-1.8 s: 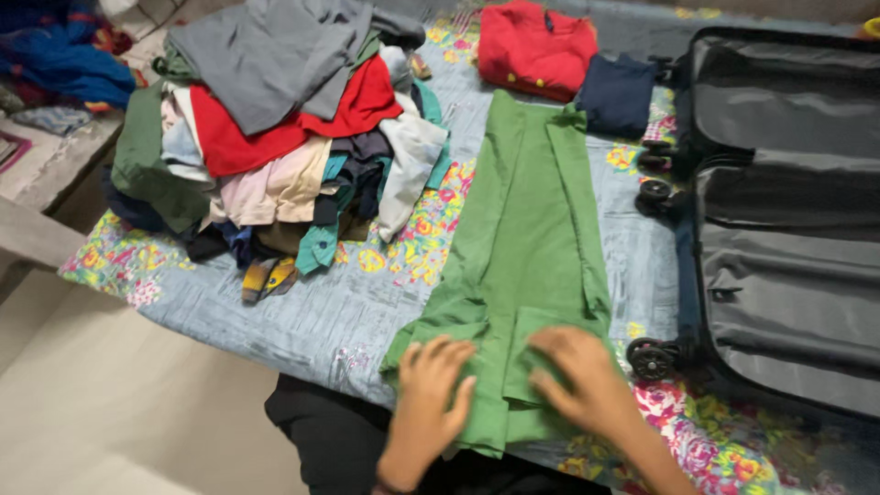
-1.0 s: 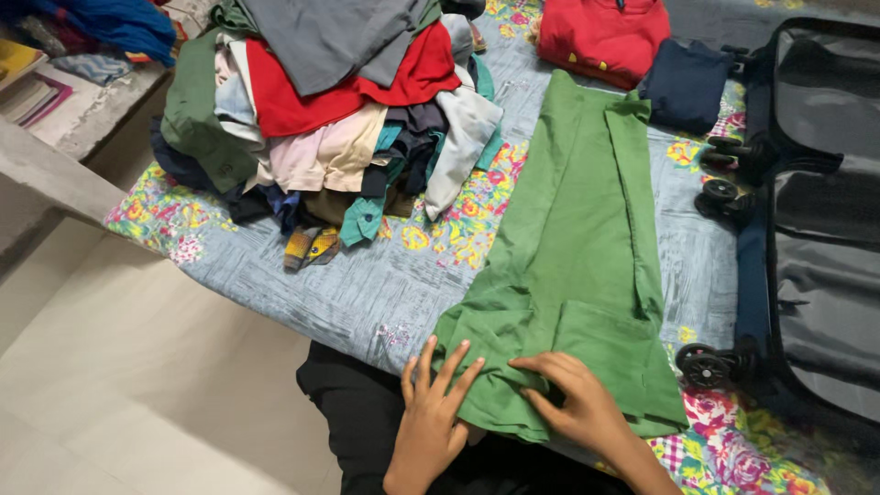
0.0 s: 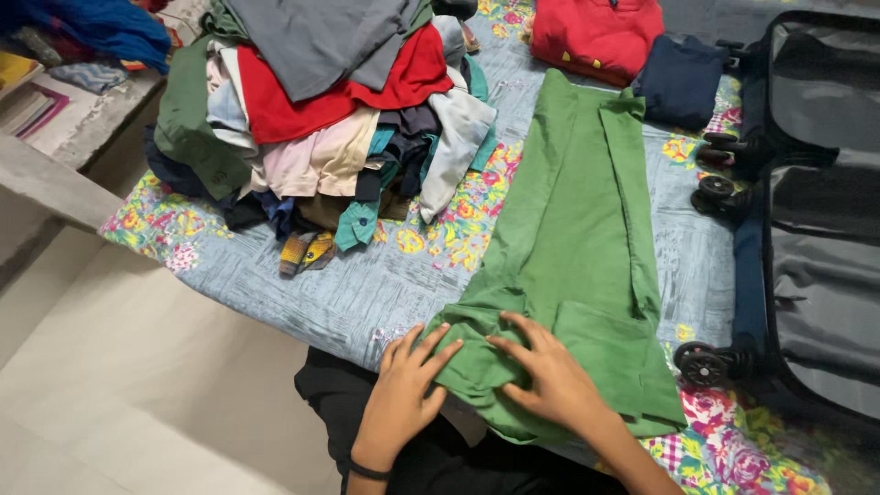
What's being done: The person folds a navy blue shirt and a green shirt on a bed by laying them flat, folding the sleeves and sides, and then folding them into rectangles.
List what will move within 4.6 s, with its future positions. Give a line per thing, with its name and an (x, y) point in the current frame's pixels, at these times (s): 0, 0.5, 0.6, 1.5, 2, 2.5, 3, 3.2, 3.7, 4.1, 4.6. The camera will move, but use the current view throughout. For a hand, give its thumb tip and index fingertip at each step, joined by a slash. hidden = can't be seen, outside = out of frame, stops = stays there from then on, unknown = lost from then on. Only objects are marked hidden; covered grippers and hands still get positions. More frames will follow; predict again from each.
left hand: (441, 388)/(459, 337) (453, 391)/(468, 352) (460, 394)/(476, 359) (456, 404)/(477, 364) (501, 404)/(480, 351) (472, 364)/(472, 316) (487, 392)/(488, 344) (465, 406)/(473, 346) (489, 397)/(500, 343) (591, 340)/(569, 295) (599, 326)/(588, 308)
right hand: (503, 392)/(487, 337) (514, 376)/(506, 346) (527, 384)/(519, 352) (559, 411)/(523, 370) (557, 367)/(542, 344) (552, 368)/(548, 337) (517, 399)/(508, 347) (556, 430)/(552, 364) (607, 414)/(600, 377) (609, 399)/(625, 361) (611, 397)/(641, 356)

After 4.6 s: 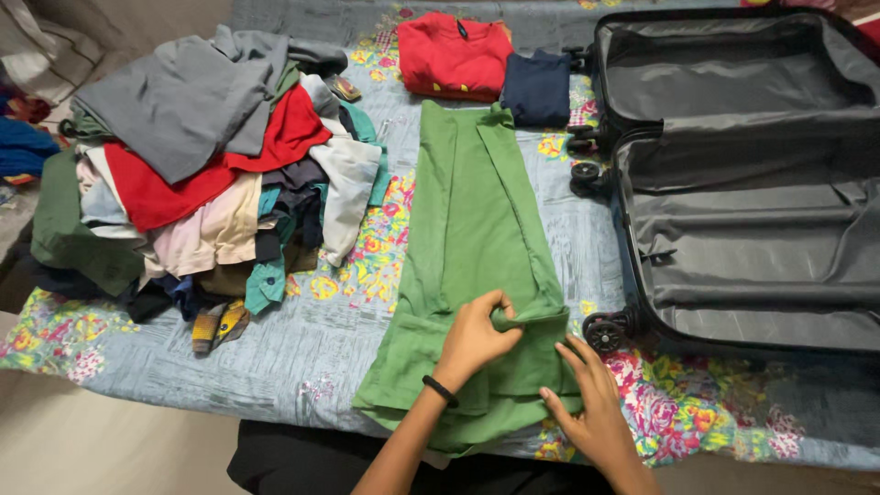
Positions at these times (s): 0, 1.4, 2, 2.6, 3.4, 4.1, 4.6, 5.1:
left hand: (517, 326)/(504, 313) (458, 339)/(438, 309) (445, 341)/(428, 308) (435, 355)/(430, 325) (443, 342)/(412, 303) (505, 321)/(485, 283) (446, 386)/(440, 359) (389, 421)/(406, 380)
right hand: (544, 391)/(559, 344) (508, 406)/(501, 373) (485, 150)/(496, 127) (483, 117)/(491, 108) (496, 254)/(496, 244) (481, 407)/(500, 359) (542, 395)/(557, 369) (536, 423)/(509, 381)

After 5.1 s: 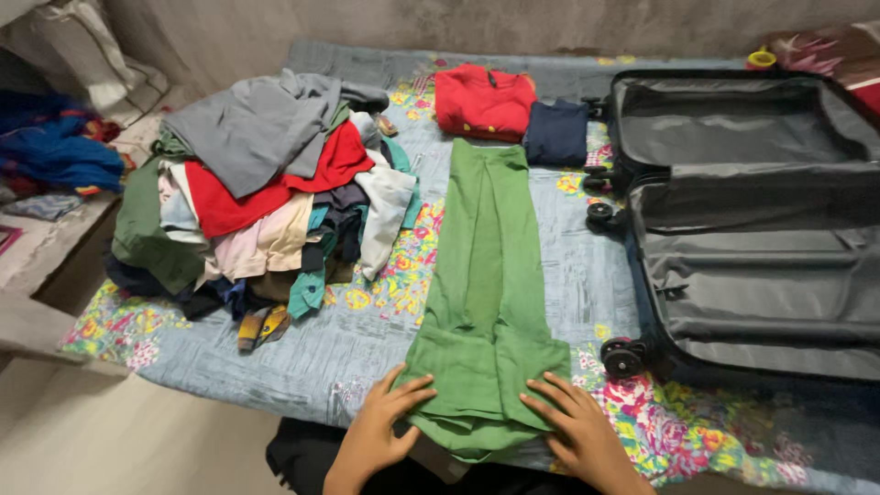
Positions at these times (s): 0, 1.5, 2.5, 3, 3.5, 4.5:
green button-up shirt: (485, 305) (498, 287) (490, 258) (493, 254) stops
left hand: (409, 429)/(428, 389) (471, 257)/(471, 252) (444, 190)/(436, 176) (451, 188)/(422, 169) (457, 289)/(448, 275) (453, 322)/(443, 288)
right hand: (550, 440)/(525, 396) (538, 273)/(532, 256) (531, 193)/(541, 181) (538, 190)/(550, 179) (542, 285)/(554, 277) (535, 329)/(545, 300)

